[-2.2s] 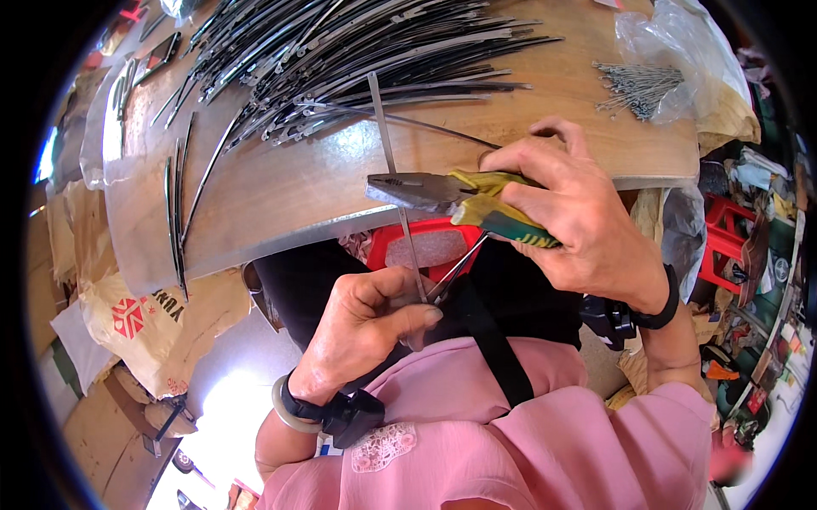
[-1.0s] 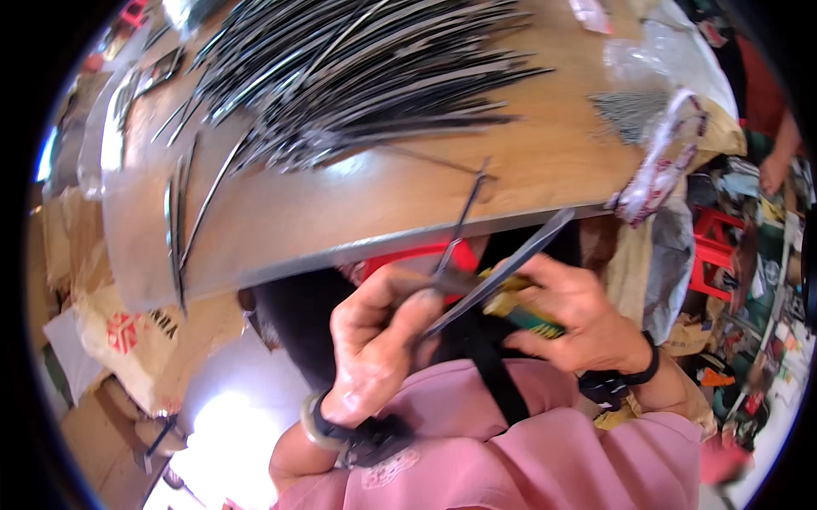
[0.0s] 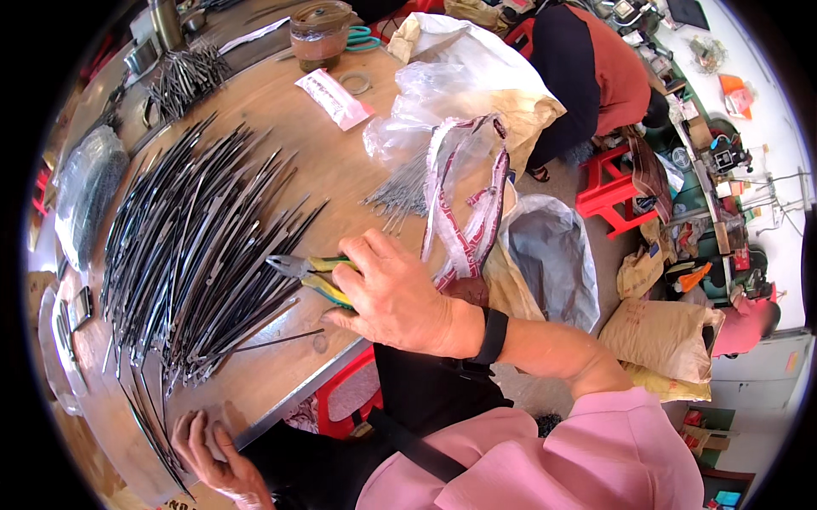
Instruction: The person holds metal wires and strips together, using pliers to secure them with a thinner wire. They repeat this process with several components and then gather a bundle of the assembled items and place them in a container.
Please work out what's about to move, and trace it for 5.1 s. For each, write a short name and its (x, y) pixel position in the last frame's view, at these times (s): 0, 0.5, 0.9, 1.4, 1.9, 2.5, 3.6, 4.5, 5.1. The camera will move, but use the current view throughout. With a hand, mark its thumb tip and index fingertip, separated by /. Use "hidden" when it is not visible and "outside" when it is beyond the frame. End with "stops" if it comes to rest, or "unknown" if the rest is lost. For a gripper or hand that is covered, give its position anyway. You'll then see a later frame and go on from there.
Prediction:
white and red woven strap: (466, 204) (466, 204) (464, 197) (587, 140) (617, 153) (521, 190) hidden hidden hidden
round brown cup lid: (319, 18) (319, 18) (319, 18) (319, 18) (319, 18) (319, 18) (319, 18) (312, 20) outside
left hand: (210, 430)/(196, 414) (231, 412)/(225, 403) (229, 410)/(223, 399) (225, 408)/(219, 398) (221, 410)/(214, 397) (221, 410)/(216, 399) (244, 409)/(235, 397) (242, 410)/(233, 398) (145, 347)/(118, 284)
right hand: (341, 316)/(345, 280) (465, 248)/(492, 191) (467, 239)/(475, 203) (619, 149)/(615, 132) (630, 137)/(628, 126) (526, 175)/(518, 175) (310, 45)/outside (326, 13)/(329, 12) outside/(329, 1)

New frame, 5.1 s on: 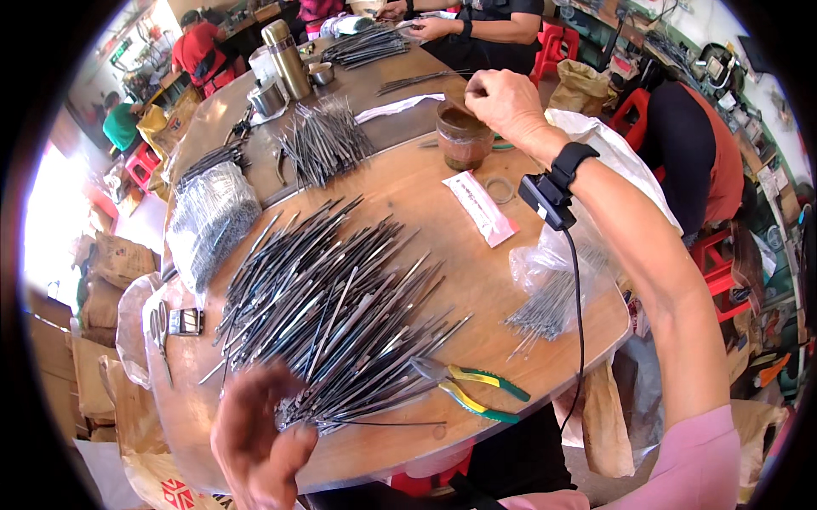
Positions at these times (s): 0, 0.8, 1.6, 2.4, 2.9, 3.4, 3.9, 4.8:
brown translucent cup: (465, 138) (468, 131) (569, 200) hidden (732, 496) (683, 504) (602, 397) (595, 373)
round brown cup lid: (462, 92) (651, 323) (654, 372) (646, 426) (643, 425) (685, 410) (665, 408) (603, 366)
left hand: (321, 428)/(283, 358) (492, 150)/(435, 114) (588, 255)/(534, 158) unknown
right hand: (477, 95)/(481, 95) (664, 315)/(633, 299) (668, 363)/(642, 350) (658, 428)/(639, 410) (653, 427)/(633, 410) (702, 401)/(678, 382) (674, 409)/(690, 404) (663, 398)/(680, 389)

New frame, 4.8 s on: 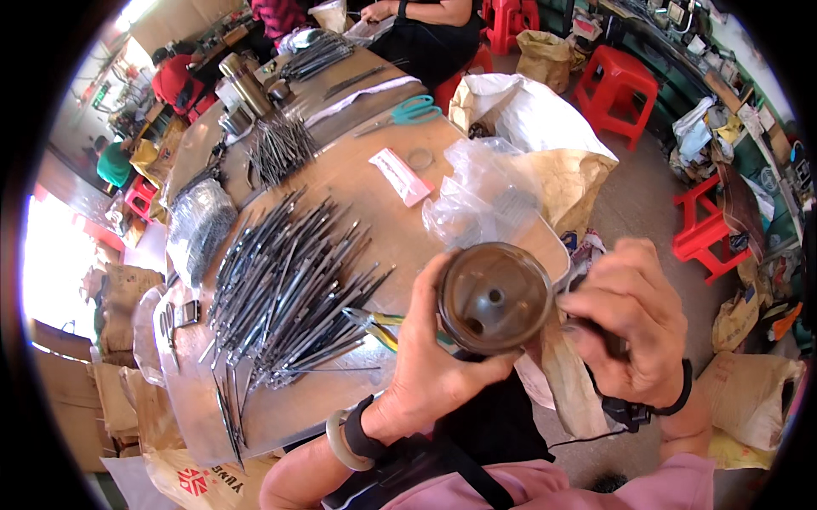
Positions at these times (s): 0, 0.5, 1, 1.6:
brown translucent cup: (492, 306) (359, 110) (372, 113) (378, 120)
round brown cup lid: (494, 296) (346, 92) (361, 99) (369, 103)
left hand: (511, 351)/(452, 250) (385, 116)/(336, 92) (392, 115)/(351, 100) (392, 159)/(347, 139)
right hand: (570, 327)/(572, 310) (464, 433)/(459, 423) (469, 421)/(468, 416) (468, 422)/(465, 417)

